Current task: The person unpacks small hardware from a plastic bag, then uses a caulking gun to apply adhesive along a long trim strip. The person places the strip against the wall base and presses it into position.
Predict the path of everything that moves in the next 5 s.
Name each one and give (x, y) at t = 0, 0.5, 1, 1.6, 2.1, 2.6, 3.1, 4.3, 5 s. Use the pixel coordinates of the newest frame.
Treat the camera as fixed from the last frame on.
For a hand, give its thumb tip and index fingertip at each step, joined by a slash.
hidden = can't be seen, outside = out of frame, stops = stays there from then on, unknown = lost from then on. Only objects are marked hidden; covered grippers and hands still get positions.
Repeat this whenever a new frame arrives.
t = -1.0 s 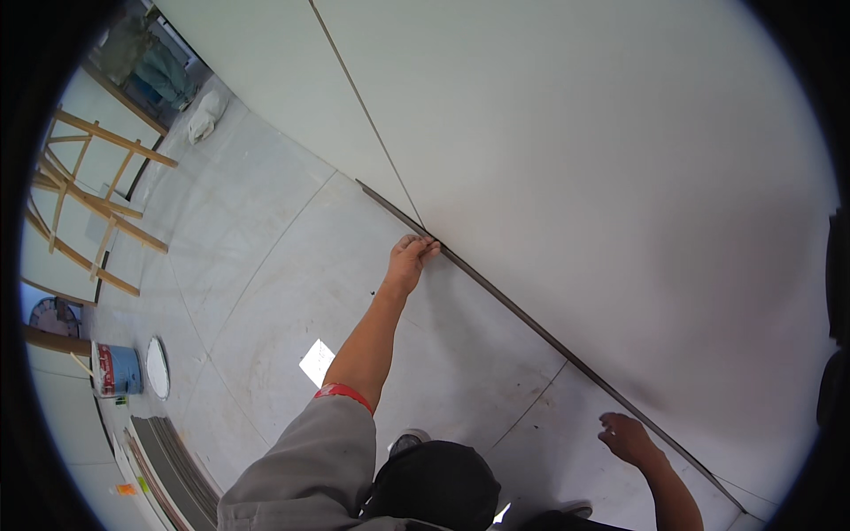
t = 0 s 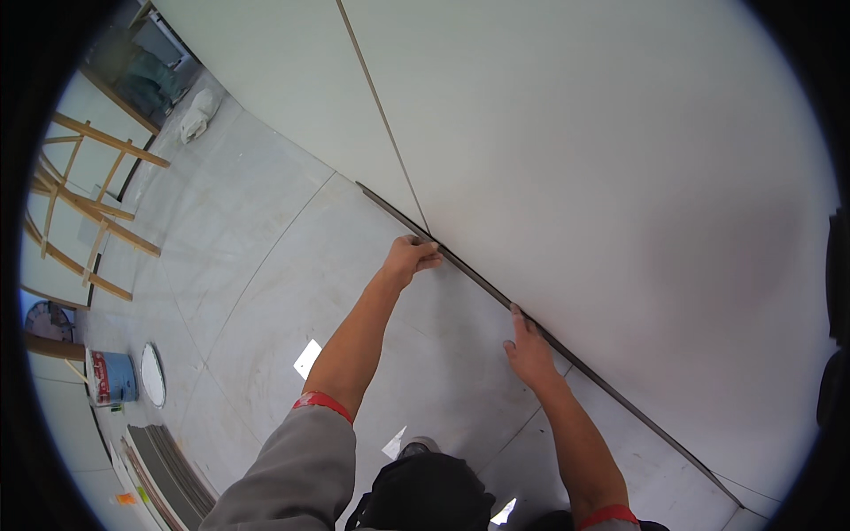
small dark scrap: hidden hidden hidden (394, 301) (374, 342) (381, 344) stops
small dark hand tool: (417, 240) hidden hidden (368, 303) (318, 325) (308, 336) (401, 232) hidden (487, 305)
left hand: (435, 245)/(431, 248) (437, 248)/(434, 255) (454, 255)/(456, 258) (388, 304)/(390, 308) (339, 326)/(342, 323) (327, 334)/(329, 333) (411, 247)/(400, 239) (481, 288)/(467, 277) (498, 315)/(489, 306)
right hand: (505, 343)/(517, 305) (496, 335)/(509, 299) (493, 336)/(509, 300) (497, 335)/(509, 298) (500, 332)/(511, 296) (499, 331)/(512, 302) (497, 378)/(514, 369) (490, 380)/(507, 366) (604, 446)/(611, 434)

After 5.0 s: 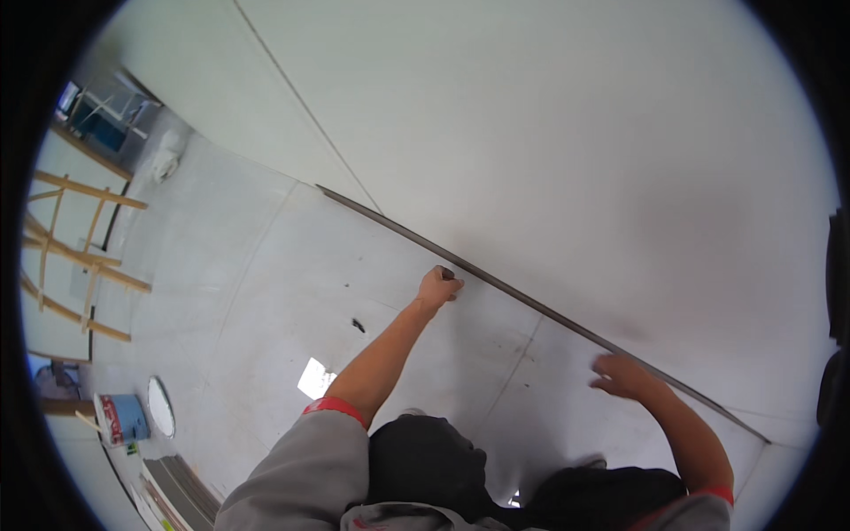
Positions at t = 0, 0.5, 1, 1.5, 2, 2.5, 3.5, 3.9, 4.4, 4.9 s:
long dark trim strip: (521, 297) (513, 295) (515, 296) (514, 295) (519, 295) (517, 296) (588, 334) (627, 349) (616, 350) (569, 330)
small dark hand tool: (448, 273) (384, 240) hidden hidden hidden hidden hidden hidden hidden hidden
left hand: (458, 280)/(450, 275) (395, 241)/(392, 235) (394, 234)/(398, 231) (449, 260)/(456, 257) (494, 282)/(499, 278) (497, 338)/(495, 335) (473, 381)/(458, 373) (475, 383)/(460, 377) (517, 396)/(505, 394) (545, 384)/(533, 381)
right hand: (592, 389)/(598, 376) (609, 424)/(615, 417) (607, 405)/(608, 400) (608, 401)/(608, 395) (613, 398)/(613, 392) (612, 397)/(607, 391) (612, 356)/(606, 343) (684, 389)/(680, 379) (671, 384)/(672, 384) (685, 395)/(683, 388)

